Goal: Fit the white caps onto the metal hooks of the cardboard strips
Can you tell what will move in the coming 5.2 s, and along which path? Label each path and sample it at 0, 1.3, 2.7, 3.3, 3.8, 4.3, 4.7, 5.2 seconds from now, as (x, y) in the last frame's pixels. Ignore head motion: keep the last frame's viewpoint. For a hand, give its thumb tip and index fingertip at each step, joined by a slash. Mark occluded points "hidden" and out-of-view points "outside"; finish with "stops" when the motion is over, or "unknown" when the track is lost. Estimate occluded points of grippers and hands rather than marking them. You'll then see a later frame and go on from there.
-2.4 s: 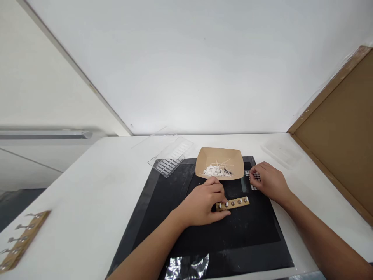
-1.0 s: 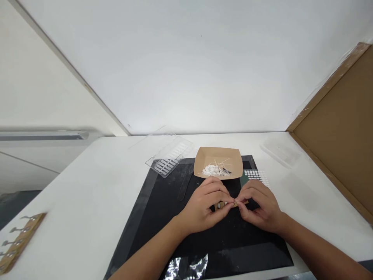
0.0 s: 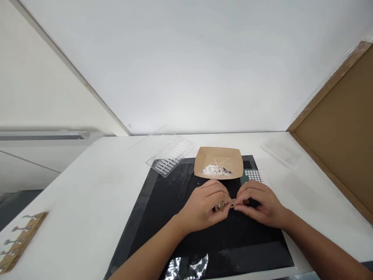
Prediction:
left hand: (230, 202)/(233, 205) (233, 203)/(235, 203) (231, 204)/(234, 192) (231, 204)/(232, 201) (230, 204)/(232, 203) (230, 204)/(233, 204) (231, 204)/(233, 203) (234, 203)/(232, 207)
right hand: (236, 206)/(236, 204) (240, 199)/(241, 206) (237, 199)/(240, 205) (236, 201)/(240, 207) (236, 201)/(238, 206) (236, 204)/(239, 206) (236, 203)/(238, 202) (233, 202)/(236, 200)

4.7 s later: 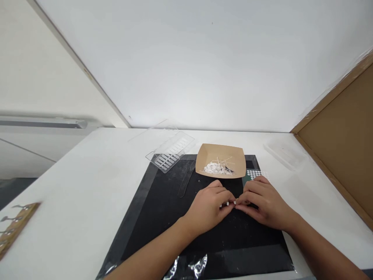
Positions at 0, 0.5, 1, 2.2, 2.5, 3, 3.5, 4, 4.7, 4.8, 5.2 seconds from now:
small metal peg: hidden hidden hidden (220, 206) (220, 206) (220, 206) (221, 205) (231, 194) (238, 198) stops
left hand: (232, 204)/(234, 203) (235, 204)/(233, 207) (234, 203)/(230, 206) (231, 211)/(226, 204) (226, 192)/(213, 189) (217, 198)/(217, 199) (221, 208)/(225, 208) (232, 195)/(231, 193) (238, 201)/(237, 196) (237, 201)/(238, 195) (237, 200)/(239, 200)
right hand: (238, 204)/(240, 203) (235, 202)/(238, 200) (234, 201)/(238, 201) (239, 206)/(239, 197) (238, 209)/(239, 202) (239, 210)/(240, 204) (239, 209)/(240, 204) (243, 208)/(240, 194) (239, 201)/(239, 205) stops

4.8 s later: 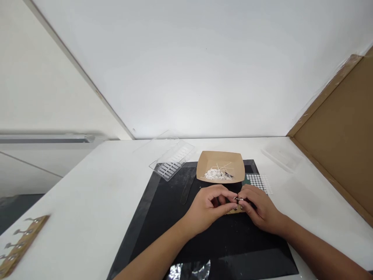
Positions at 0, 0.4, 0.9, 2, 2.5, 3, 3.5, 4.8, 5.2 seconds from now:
left hand: (237, 204)/(237, 199) (237, 203)/(238, 203) (235, 206)/(236, 207) (234, 204)/(239, 205) (233, 201)/(237, 201) (230, 201)/(231, 209) (232, 205)/(231, 210) (233, 208)/(235, 209) (233, 208)/(232, 213)
right hand: (239, 202)/(240, 207) (241, 203)/(240, 208) (241, 207)/(241, 209) (241, 203)/(240, 207) (241, 201)/(238, 206) (237, 204)/(235, 210) (238, 203)/(236, 212) (240, 206)/(238, 214) (237, 206)/(238, 217)

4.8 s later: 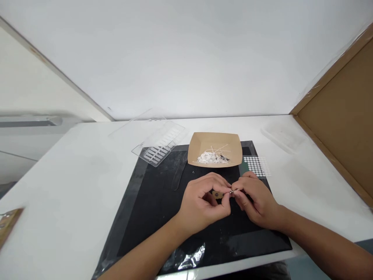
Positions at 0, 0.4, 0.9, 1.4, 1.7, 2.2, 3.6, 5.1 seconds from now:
left hand: (228, 195)/(229, 197) (228, 195)/(226, 202) (231, 199)/(230, 202) (231, 202)/(234, 199) (230, 199)/(234, 199) (229, 190)/(232, 190) (231, 197)/(238, 195) (233, 201)/(224, 203)
right hand: (235, 192)/(233, 200) (233, 193)/(233, 204) (235, 195)/(233, 205) (237, 196)/(234, 201) (236, 196)/(231, 199) (234, 191)/(232, 191) (237, 203)/(240, 207) (235, 200)/(238, 214)

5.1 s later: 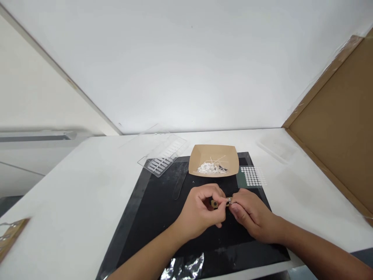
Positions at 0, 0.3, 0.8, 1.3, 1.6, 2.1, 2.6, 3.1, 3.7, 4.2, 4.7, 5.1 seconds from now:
left hand: (230, 207)/(222, 210) (231, 204)/(225, 209) (230, 206)/(229, 207) (229, 208)/(227, 208) (229, 210)/(232, 208) (227, 213)/(228, 211) (228, 208)/(231, 201) (227, 202)/(232, 201) (227, 202)/(229, 204) (223, 209)/(220, 212) (222, 211)/(217, 213) (229, 217)/(219, 212)
right hand: (231, 206)/(236, 221) (232, 203)/(240, 222) (234, 203)/(240, 220) (232, 209)/(236, 216) (232, 205)/(231, 209) (230, 204)/(231, 210) (230, 201)/(234, 206) (231, 205)/(235, 212) (232, 199)/(238, 207) (229, 202)/(237, 210) (229, 205)/(236, 213) (230, 207)/(235, 215)

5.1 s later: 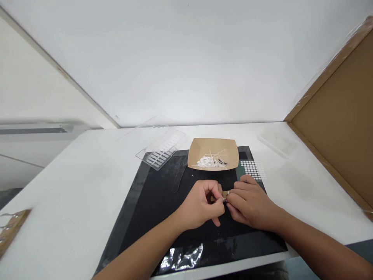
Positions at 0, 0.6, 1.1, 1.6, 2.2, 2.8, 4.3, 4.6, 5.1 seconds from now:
small metal peg: (226, 201) (228, 197) (228, 198) (230, 198) (227, 191) (224, 194) (228, 192) (228, 194) (219, 196)
left hand: (227, 210)/(217, 205) (230, 200)/(226, 200) (232, 196)/(225, 201) (233, 194)/(227, 201) (229, 183)/(225, 193) (200, 161)/(203, 160) (226, 196)/(227, 195) (226, 197)/(229, 195) (219, 198)/(222, 199)
right hand: (228, 201)/(234, 208) (232, 197)/(235, 206) (230, 196)/(233, 204) (231, 193)/(232, 200) (231, 187)/(228, 190) (228, 190)/(223, 190) (228, 188)/(226, 189) (226, 191)/(225, 192) (222, 201)/(225, 191)

